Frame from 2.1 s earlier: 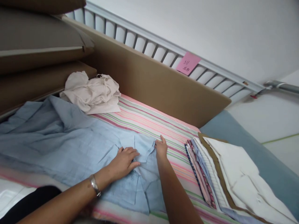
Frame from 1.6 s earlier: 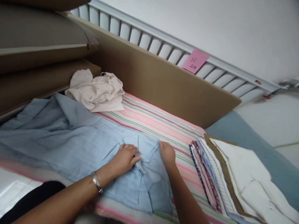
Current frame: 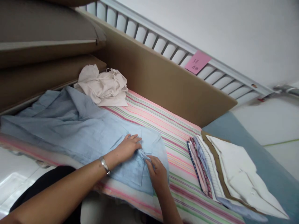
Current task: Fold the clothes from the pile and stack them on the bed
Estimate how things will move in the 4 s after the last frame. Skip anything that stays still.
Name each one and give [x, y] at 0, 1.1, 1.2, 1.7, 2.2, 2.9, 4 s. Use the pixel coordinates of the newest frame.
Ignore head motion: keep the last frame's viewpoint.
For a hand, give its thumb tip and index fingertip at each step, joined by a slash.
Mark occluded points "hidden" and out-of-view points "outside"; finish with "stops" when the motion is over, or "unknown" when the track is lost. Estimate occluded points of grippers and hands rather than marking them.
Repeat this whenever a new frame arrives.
light blue collared shirt: [91, 136] [91, 134] [91, 135] [98, 137] [92, 135] [92, 133] [93, 132]
left hand: [135, 147]/[141, 149] [130, 130]/[135, 131] [131, 131]/[136, 132] [141, 139]/[145, 131] [140, 137]/[140, 137] [146, 173]/[149, 155] [144, 170]/[148, 156]
right hand: [147, 161]/[145, 158] [151, 150]/[155, 158] [151, 149]/[154, 157] [146, 161]/[145, 164] [150, 149]/[154, 158] [152, 144]/[151, 150] [144, 165]/[147, 155]

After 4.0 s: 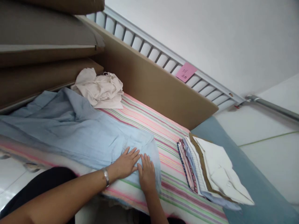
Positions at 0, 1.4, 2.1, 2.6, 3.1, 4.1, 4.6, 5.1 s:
light blue collared shirt: [89, 134] [101, 143] [95, 138] [92, 138] [112, 154] [74, 137] [93, 145] [90, 145]
left hand: [138, 169]/[142, 156] [79, 124]/[78, 125] [130, 150]/[129, 138] [132, 151]/[129, 139] [150, 170]/[147, 153] unknown
right hand: [138, 165]/[141, 155] [136, 156]/[141, 148] [163, 157]/[161, 165] [149, 150]/[150, 147] [173, 163]/[173, 158] [89, 149]/[84, 137] [131, 137]/[137, 134] [121, 128]/[122, 125]

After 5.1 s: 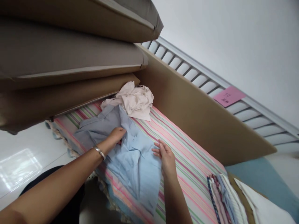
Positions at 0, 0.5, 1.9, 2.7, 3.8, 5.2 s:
left hand: [126, 131]/[127, 133] [124, 153]/[131, 141] [133, 132]/[130, 132] [127, 130]/[127, 128] [165, 208]/[163, 202] [159, 208]/[157, 210]
right hand: [158, 143]/[157, 139] [142, 149]/[143, 139] [143, 134]/[143, 135] [167, 147]/[164, 146] [165, 148]/[166, 150] [152, 165]/[152, 156]

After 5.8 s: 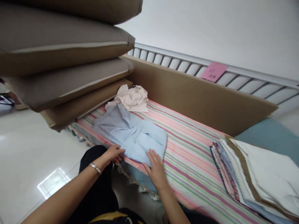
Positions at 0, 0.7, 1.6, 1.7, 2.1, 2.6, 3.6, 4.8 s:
light blue collared shirt: [132, 134] [135, 134] [133, 131] [134, 131] [133, 134] [134, 135] [146, 142] [147, 143]
left hand: [126, 150]/[122, 151] [132, 137]/[129, 136] [141, 144]/[141, 141] [141, 145]/[140, 141] [129, 146]/[127, 138] [149, 156]/[151, 146] [169, 160]/[170, 149] [157, 153]/[156, 142]
right hand: [144, 163]/[146, 153] [150, 156]/[147, 149] [146, 163]/[145, 152] [145, 163]/[145, 152] [146, 164]/[145, 156] [164, 144]/[162, 149] [173, 149]/[175, 144] [164, 152]/[166, 146]

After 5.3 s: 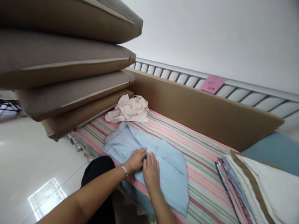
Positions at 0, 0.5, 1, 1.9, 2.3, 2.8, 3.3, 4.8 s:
light blue collared shirt: [149, 159] [148, 158] [153, 160] [165, 167] [163, 167] stops
left hand: [144, 159]/[148, 152] [111, 142]/[108, 145] [125, 134]/[123, 135] [154, 173]/[156, 162] [143, 177]/[151, 171] [144, 180]/[145, 183] [157, 176]/[161, 166] [156, 178]/[161, 169]
right hand: [146, 161]/[148, 154] [139, 165]/[140, 156] [152, 163]/[148, 158] [177, 173]/[175, 175] [177, 176]/[179, 182] [179, 178]/[178, 184] unknown

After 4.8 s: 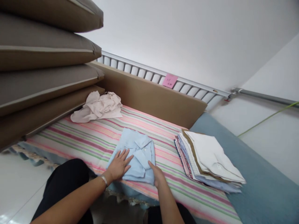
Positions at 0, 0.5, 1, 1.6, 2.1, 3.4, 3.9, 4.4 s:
light blue collared shirt: [135, 155] [136, 154] [151, 169] [151, 161] [135, 157] stops
left hand: [129, 165]/[133, 156] [120, 156]/[119, 149] [131, 150]/[129, 152] [133, 142]/[130, 138] [111, 149]/[107, 146] [117, 143]/[115, 145] [116, 144]/[116, 146] [113, 146]/[116, 146]
right hand: [148, 161]/[147, 161] [147, 162]/[148, 158] [168, 170]/[165, 165] [167, 158]/[165, 154] [158, 146]/[157, 143] [152, 160]/[152, 162] [153, 159]/[156, 164] [152, 162]/[154, 166]

